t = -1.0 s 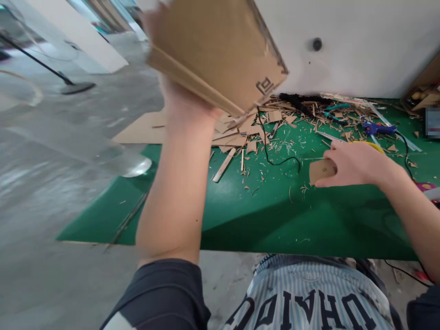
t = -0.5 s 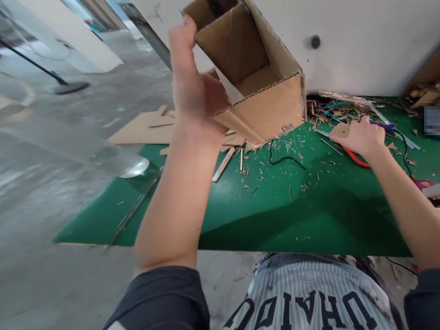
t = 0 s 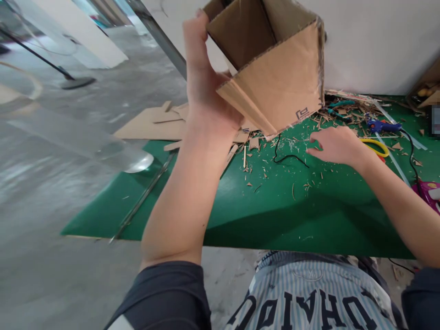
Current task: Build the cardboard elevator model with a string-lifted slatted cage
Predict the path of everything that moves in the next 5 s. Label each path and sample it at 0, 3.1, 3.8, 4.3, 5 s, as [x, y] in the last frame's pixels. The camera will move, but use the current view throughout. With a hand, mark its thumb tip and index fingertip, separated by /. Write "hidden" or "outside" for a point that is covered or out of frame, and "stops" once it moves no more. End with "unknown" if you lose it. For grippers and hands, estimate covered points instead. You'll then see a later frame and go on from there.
cardboard elevator model with slatted cage and string: [267, 62] hidden [296, 111] [294, 112] [296, 107]
right hand: [309, 149]/[315, 144] [301, 181]/[311, 166] [298, 173]/[300, 175] [308, 168]/[314, 169] [291, 166]/[288, 163]

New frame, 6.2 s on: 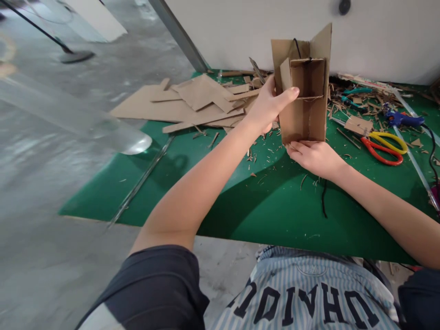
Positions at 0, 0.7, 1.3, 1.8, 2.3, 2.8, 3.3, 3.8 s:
cardboard elevator model with slatted cage and string: [302, 90] [317, 93] [314, 95] [312, 96] stops
left hand: [299, 91]/[291, 79] [305, 118]/[303, 74] [301, 126]/[301, 71] [300, 128]/[301, 76] [298, 131]/[303, 87] [297, 136]/[306, 93] [267, 119]/[269, 103] [255, 100]/[253, 102]
right hand: [298, 152]/[290, 152] [331, 134]/[316, 137] [327, 153]/[318, 151] [328, 152]/[318, 147] [321, 155]/[313, 152] [319, 155]/[313, 154] stops

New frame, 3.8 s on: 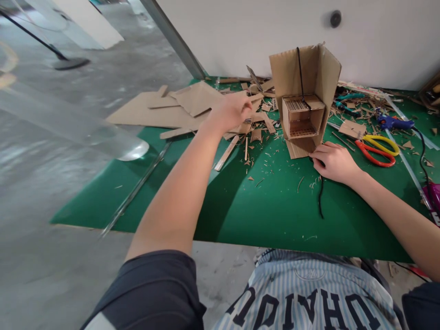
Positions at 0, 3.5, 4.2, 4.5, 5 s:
left hand: [252, 106]/[250, 108] [228, 89]/[229, 100] [256, 89]/[251, 96] [255, 92]/[246, 109] [309, 192]/[329, 182]
right hand: [315, 158]/[311, 160] [314, 159]/[310, 158] [315, 159]/[310, 157] [314, 157]/[310, 158] [305, 181]/[299, 172]

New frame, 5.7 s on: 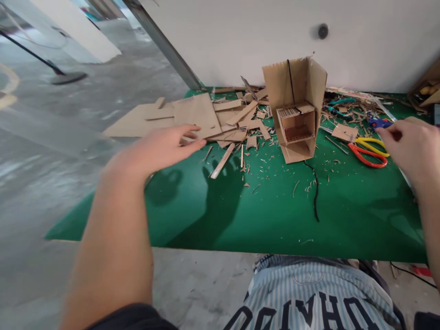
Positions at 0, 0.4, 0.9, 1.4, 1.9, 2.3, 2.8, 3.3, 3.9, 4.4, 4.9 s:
thin metal rod: hidden hidden hidden hidden hidden hidden hidden [366, 126] [393, 63] [342, 43] [339, 47]
left hand: [210, 143]/[207, 130] [276, 139]/[253, 80] [295, 148]/[272, 98] [296, 148]/[274, 99] [295, 150]/[272, 102] [292, 156]/[271, 105] [295, 152]/[274, 107] [296, 152]/[274, 110] stops
right hand: [380, 130]/[385, 136] [364, 150]/[369, 135] [355, 152]/[361, 139] [354, 153]/[359, 138] [355, 152]/[363, 138] [362, 140]/[361, 143] [368, 136]/[365, 133] [364, 125]/[355, 125] [416, 34]/[406, 53] [349, 34]/[334, 46] [350, 29]/[333, 49]

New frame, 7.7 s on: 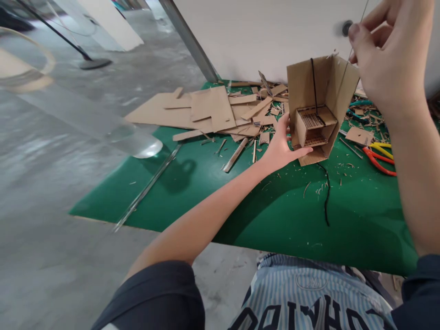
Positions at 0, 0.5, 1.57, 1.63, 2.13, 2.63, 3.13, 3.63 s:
left hand: [312, 153]/[295, 110] [312, 153]/[296, 110] [312, 153]/[294, 111] [312, 154]/[293, 111] [311, 156]/[292, 109] [305, 150]/[293, 109] [306, 156]/[294, 109] [295, 144]/[291, 108]

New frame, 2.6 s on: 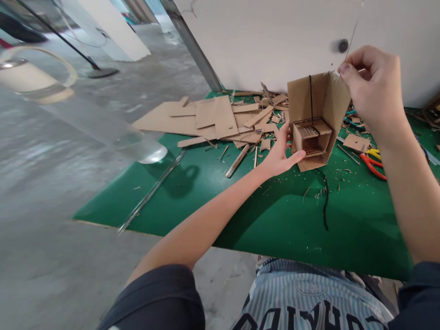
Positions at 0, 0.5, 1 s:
left hand: [304, 157]/[293, 119] [306, 162]/[294, 118] [295, 151]/[291, 118]

